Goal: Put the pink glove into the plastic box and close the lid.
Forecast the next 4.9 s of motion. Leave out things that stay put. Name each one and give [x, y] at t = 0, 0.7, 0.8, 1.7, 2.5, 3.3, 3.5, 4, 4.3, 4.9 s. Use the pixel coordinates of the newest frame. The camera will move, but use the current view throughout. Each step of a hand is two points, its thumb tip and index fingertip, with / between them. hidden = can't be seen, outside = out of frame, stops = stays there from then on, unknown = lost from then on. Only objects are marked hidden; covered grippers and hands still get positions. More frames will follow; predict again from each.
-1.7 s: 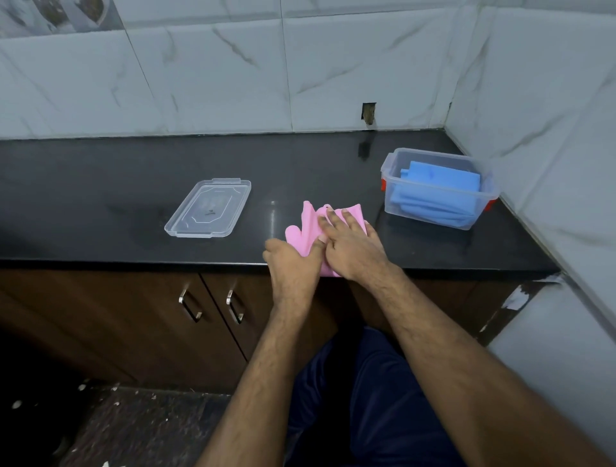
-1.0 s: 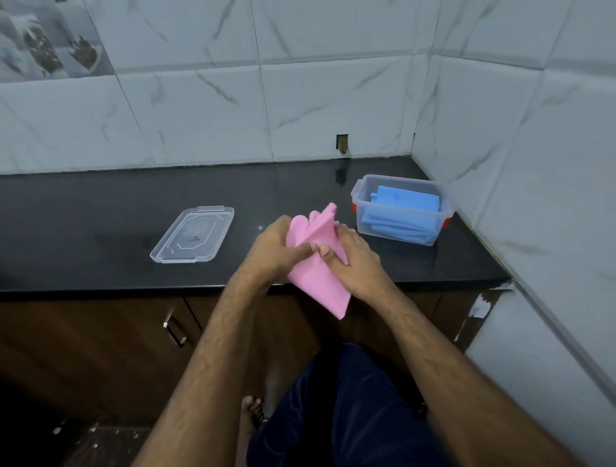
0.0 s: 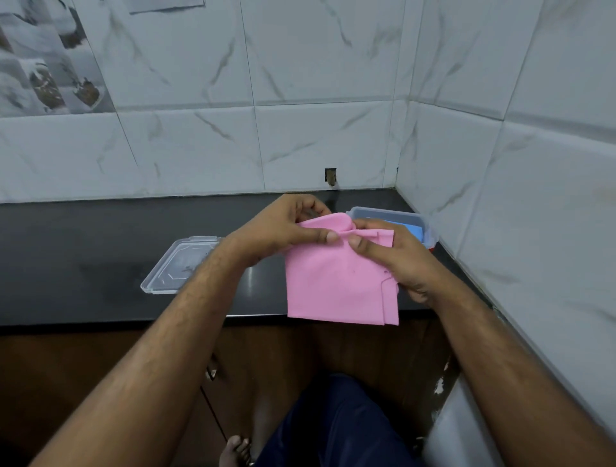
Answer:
pink rubber glove: [342, 272] [392, 211] [397, 194] [383, 242] [373, 254] [367, 255] [363, 256] [366, 254] stops
left hand: [338, 238]/[328, 227] [366, 211]/[361, 212] [373, 203]/[364, 199] [360, 237]/[345, 207] [354, 246]/[358, 228] [353, 242]/[353, 227] [350, 234]/[349, 231] [346, 228]/[341, 233] [342, 225]/[339, 222] [339, 225]/[341, 225]
right hand: [350, 236]/[343, 225] [406, 180]/[401, 179] [409, 160]/[405, 159] [386, 218]/[395, 228] [380, 234]/[392, 242] [368, 242]/[360, 223] [364, 244]/[360, 220] [370, 230]/[376, 240] [371, 230]/[371, 220] [383, 260]/[366, 229]

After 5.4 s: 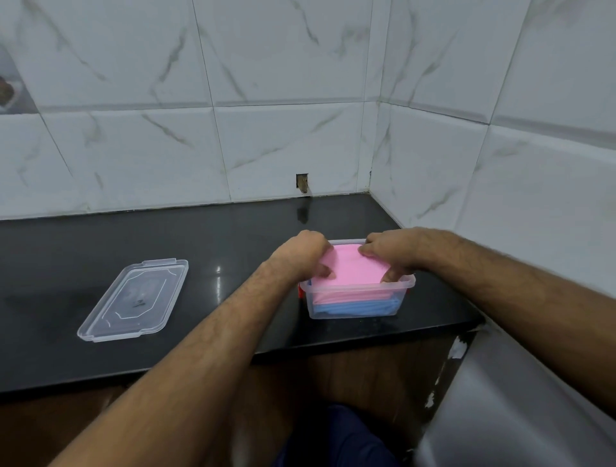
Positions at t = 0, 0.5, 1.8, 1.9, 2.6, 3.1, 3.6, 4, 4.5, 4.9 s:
pink rubber glove: [353, 269] [350, 268] [346, 270] [346, 270] [344, 270] [345, 270] [342, 263] [340, 266] stops
left hand: [332, 272]/[324, 258] [328, 271]/[324, 247] [303, 260]/[305, 251] [309, 252]/[318, 239] [318, 280]/[318, 257] [307, 278]/[312, 261] [351, 293]/[335, 293] [338, 307]/[323, 286] [315, 268]/[316, 262] [315, 282]/[316, 261]
right hand: [383, 282]/[364, 253] [378, 280]/[357, 248] [371, 277]/[354, 251] [375, 282]/[354, 253] [372, 271]/[372, 255] [370, 263]/[364, 256] [355, 277]/[361, 278] [360, 276]/[361, 256] [362, 277]/[360, 253] [347, 252]/[357, 255]

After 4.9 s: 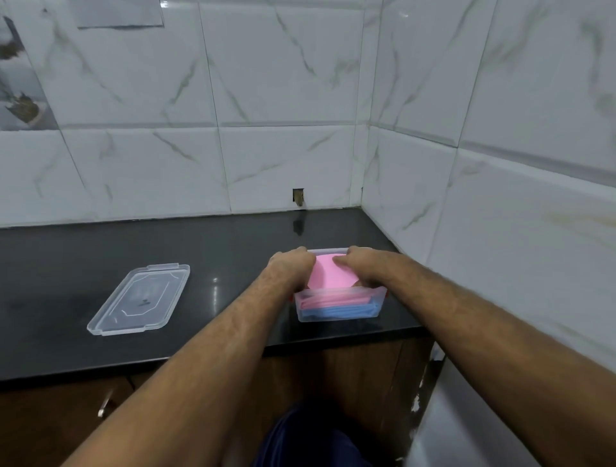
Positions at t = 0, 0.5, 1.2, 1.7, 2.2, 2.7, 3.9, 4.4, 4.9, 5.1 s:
pink rubber glove: [331, 274] [332, 276] [317, 287] [337, 273] stops
clear plastic lid: [141, 299] [141, 299] [141, 299] [141, 299] [141, 299] [154, 294] [216, 264] [207, 280] [220, 241] [242, 241]
left hand: [306, 285]/[308, 266] [303, 278]/[309, 260] [271, 278]/[255, 269] [200, 322]/[185, 306] [185, 314]/[174, 304] [168, 312]/[172, 306] [189, 307]/[195, 284] [177, 313]/[184, 295] [200, 253]/[187, 260] [211, 220]/[196, 235]
right hand: [336, 259]/[346, 262] [334, 275]/[338, 265] [296, 258]/[308, 251] [226, 321]/[226, 298] [216, 316]/[218, 307] [220, 303]/[220, 307] [225, 308]/[217, 278] [237, 315]/[240, 259] [257, 240]/[262, 185] [274, 197]/[299, 160]

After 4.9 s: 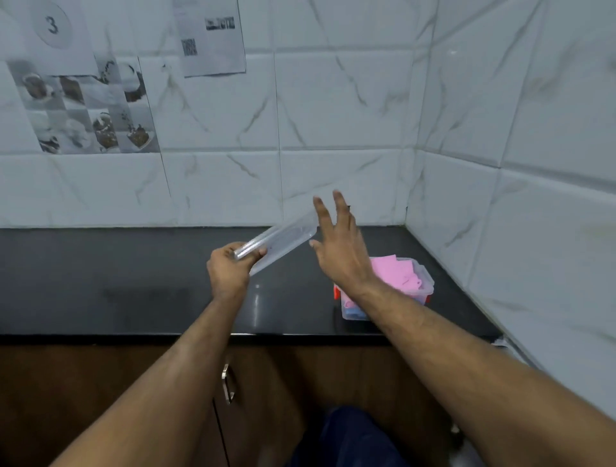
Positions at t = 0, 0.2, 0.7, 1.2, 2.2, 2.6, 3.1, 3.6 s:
clear plastic lid: [283, 240] [301, 240] [362, 243] [376, 272] [380, 275] [381, 273] [380, 272] [392, 262]
left hand: [268, 248]/[258, 252] [280, 220]/[267, 232] [316, 234]/[317, 250] [336, 263]/[322, 269] [338, 267]/[334, 273] [336, 257]/[333, 271] [346, 256]/[330, 273] [371, 276]/[358, 264]
right hand: [313, 240]/[320, 195] [330, 205]/[352, 176] [404, 217]/[410, 229] [406, 255]/[418, 265] [419, 264]/[418, 270] [415, 257]/[419, 270] [415, 256]/[421, 274] [420, 272]/[413, 266]

